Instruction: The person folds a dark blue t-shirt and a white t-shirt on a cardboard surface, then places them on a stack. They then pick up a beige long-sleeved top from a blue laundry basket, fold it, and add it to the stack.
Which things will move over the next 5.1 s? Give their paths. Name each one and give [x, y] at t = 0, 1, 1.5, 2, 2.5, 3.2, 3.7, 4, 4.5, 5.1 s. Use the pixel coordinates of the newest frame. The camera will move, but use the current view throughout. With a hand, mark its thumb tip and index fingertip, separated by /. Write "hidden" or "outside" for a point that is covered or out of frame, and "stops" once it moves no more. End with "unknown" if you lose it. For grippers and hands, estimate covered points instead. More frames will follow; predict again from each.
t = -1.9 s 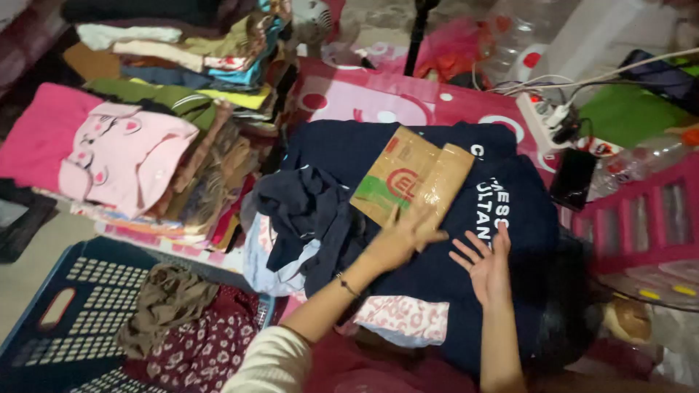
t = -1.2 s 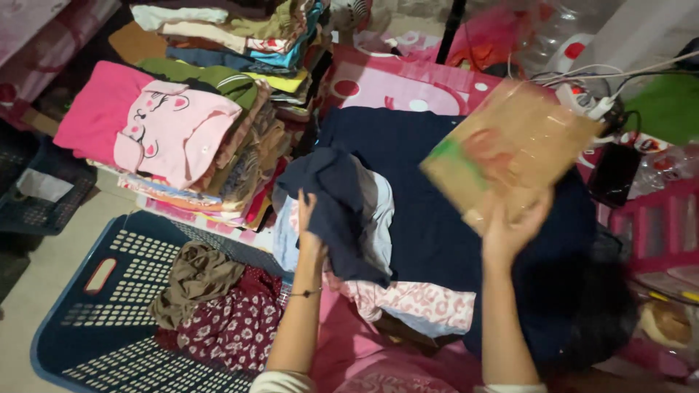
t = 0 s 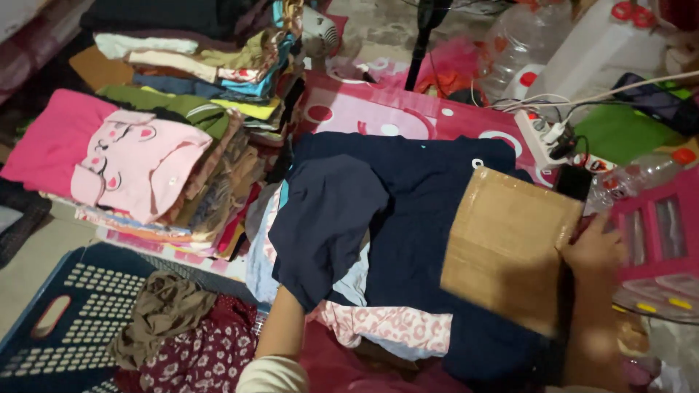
brown cardboard folding board: [510, 249] [519, 232] stops
dark blue t-shirt: [322, 224] [420, 210] [403, 214] [402, 273] [399, 273] [406, 275] [419, 279] [425, 258] [387, 224] [433, 267]
left hand: [359, 217]/[357, 196] [353, 263]/[374, 256] [356, 254]/[350, 222] [294, 298]/[301, 282] [370, 364]/[380, 354] [381, 384]/[382, 375] [384, 192]/[378, 185] [342, 168]/[331, 161] [248, 120]/[250, 122] outside
right hand: [561, 240]/[610, 211] [475, 250]/[480, 250] [446, 241]/[462, 220] [526, 303]/[538, 300] [498, 285]/[520, 274] [544, 298]/[554, 300] [544, 279]/[551, 272] [628, 282]/[633, 283] [565, 176]/[561, 167] [567, 231]/[565, 224]

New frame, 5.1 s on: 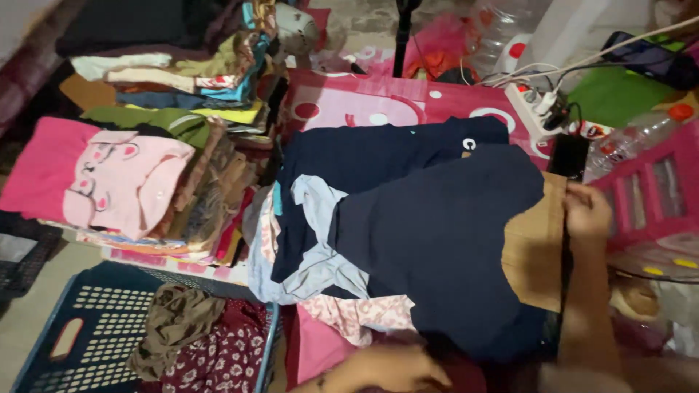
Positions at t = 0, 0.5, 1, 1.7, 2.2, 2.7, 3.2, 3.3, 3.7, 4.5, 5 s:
dark blue t-shirt: [437, 246] [451, 247] [445, 270] [432, 271] [433, 250] [418, 242] [419, 235] [421, 235] [433, 239] [418, 227] [426, 238]
left hand: outside/[446, 387] [355, 245]/[337, 238] [322, 242]/[324, 240] [331, 231]/[330, 231] [397, 167]/[389, 179] [381, 163]/[374, 164] [350, 151]/[352, 164] [351, 155]/[349, 163] [350, 169]/[346, 175] [321, 250]/[316, 249] [330, 280]/[317, 281]
right hand: [570, 196]/[567, 190] [484, 327]/[529, 315] [525, 332]/[551, 320] [538, 308]/[542, 293] [479, 173]/[499, 159] [490, 173]/[504, 173] [562, 205]/[599, 210] [570, 203]/[584, 194] [594, 214]/[605, 199] [514, 179]/[517, 179] [523, 191]/[521, 194]

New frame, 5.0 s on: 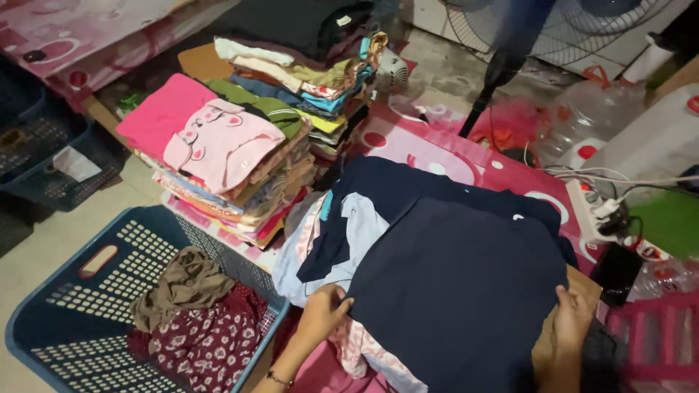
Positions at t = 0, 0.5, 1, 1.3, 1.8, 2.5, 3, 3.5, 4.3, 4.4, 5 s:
dark blue t-shirt: [459, 293] [462, 296] [481, 289] [501, 291] [492, 312] [562, 254] stops
small pale blue-white shirt: [358, 235] [358, 235] [358, 235] [358, 235] [378, 237] [430, 185] [487, 323] [472, 310] [449, 284] [447, 285] [439, 291]
left hand: [352, 302]/[339, 298] [354, 306]/[347, 304] [348, 297]/[348, 295] [353, 294]/[351, 293] [372, 246]/[356, 228] [436, 232]/[433, 210] [419, 293]/[425, 288] [410, 263]/[408, 259] [382, 228]/[377, 223] [382, 236]/[375, 223] [371, 259]/[378, 253]
right hand: [559, 287]/[556, 289] [575, 288]/[587, 294] outside outside outside outside [539, 392]/[552, 388] [529, 361]/[533, 364] [545, 319]/[559, 316] [523, 308]/[526, 308] [443, 287]/[445, 287]

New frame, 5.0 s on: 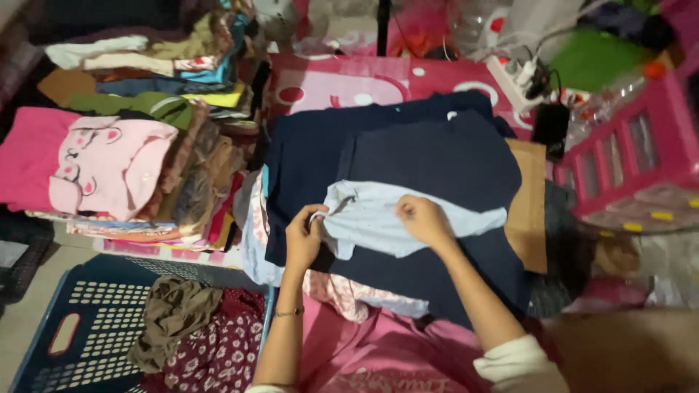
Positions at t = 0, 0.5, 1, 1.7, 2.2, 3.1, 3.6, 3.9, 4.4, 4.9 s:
small pale blue-white shirt: [388, 221] [372, 217] [423, 215] [382, 228] [395, 215] [393, 230] [408, 220] [405, 218] [415, 251] [440, 259]
left hand: [319, 218]/[323, 210] [425, 203]/[429, 196] [396, 187]/[396, 173] [339, 177]/[353, 168] [336, 149]/[336, 159] [396, 175]/[401, 186] [384, 175]/[392, 174] [383, 179]/[383, 178] [397, 200]/[407, 180] [410, 216]/[429, 211]
right hand: [397, 212]/[399, 211] [429, 188]/[426, 192] [486, 204]/[473, 197] [421, 220]/[428, 205] [467, 186]/[474, 178] [398, 221]/[398, 205] [437, 201]/[443, 192] [453, 221]/[450, 219] [441, 224]/[438, 209] [474, 211]/[469, 208]

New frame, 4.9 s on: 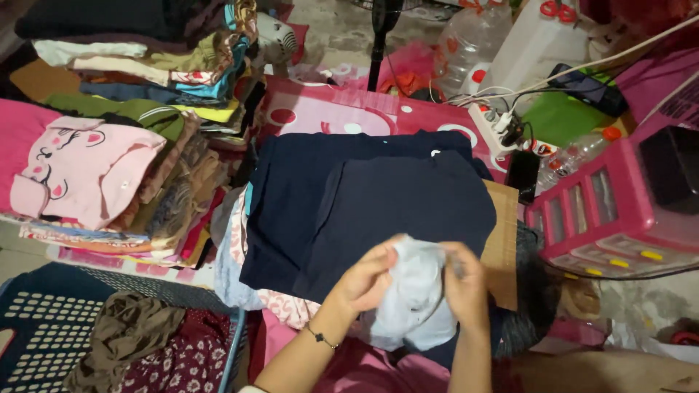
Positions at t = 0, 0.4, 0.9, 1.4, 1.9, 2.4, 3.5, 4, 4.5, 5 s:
small pale blue-white shirt: [415, 295] [363, 276] [425, 287] [378, 292] [379, 252] [383, 253] [382, 257] [379, 250] stops
left hand: [393, 251]/[411, 247] [423, 264]/[411, 244] [394, 258]/[388, 229] [315, 227]/[316, 217] [325, 220]/[319, 214] [338, 260]/[341, 255] [365, 247]/[363, 244] [376, 249]/[373, 246] stops
right hand: [451, 250]/[447, 246] [429, 262]/[429, 256] [500, 250]/[485, 235] [495, 262]/[489, 256] [410, 258]/[427, 248] [419, 273]/[432, 264] [404, 261]/[409, 258] [381, 254]/[381, 249] stops

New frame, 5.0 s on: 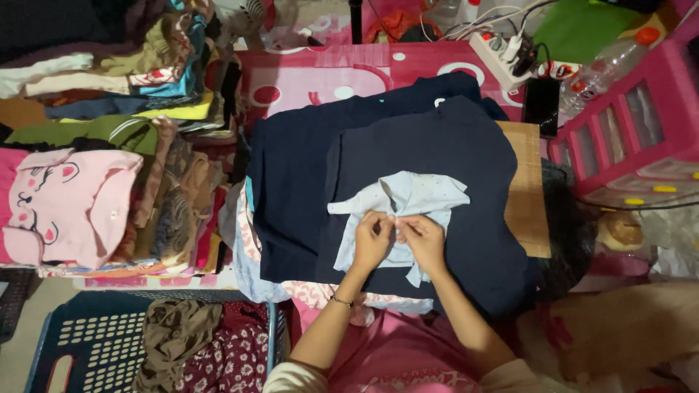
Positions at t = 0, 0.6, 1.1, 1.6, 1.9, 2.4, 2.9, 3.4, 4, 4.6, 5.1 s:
small pale blue-white shirt: [395, 218] [391, 223] [391, 219] [398, 217] [398, 214] [400, 214] [396, 214] [394, 210] [390, 204] [401, 206] [398, 208]
left hand: [392, 219]/[389, 220] [376, 195]/[384, 192] [377, 220]/[373, 215] [399, 225]/[397, 223] [400, 223]/[396, 224] [400, 225]/[400, 226] [395, 225]/[394, 223] [391, 216]/[390, 217] [388, 217]/[389, 218] [398, 218]/[399, 218] [395, 212]/[394, 215]
right hand: [400, 223]/[400, 220] [412, 209]/[404, 192] [396, 225]/[404, 221] [409, 221]/[405, 221] [406, 222]/[405, 217] [408, 224]/[402, 220] [403, 225]/[401, 221] [404, 217]/[398, 218] [399, 218]/[397, 215] [405, 220]/[404, 216] [403, 221]/[403, 214]

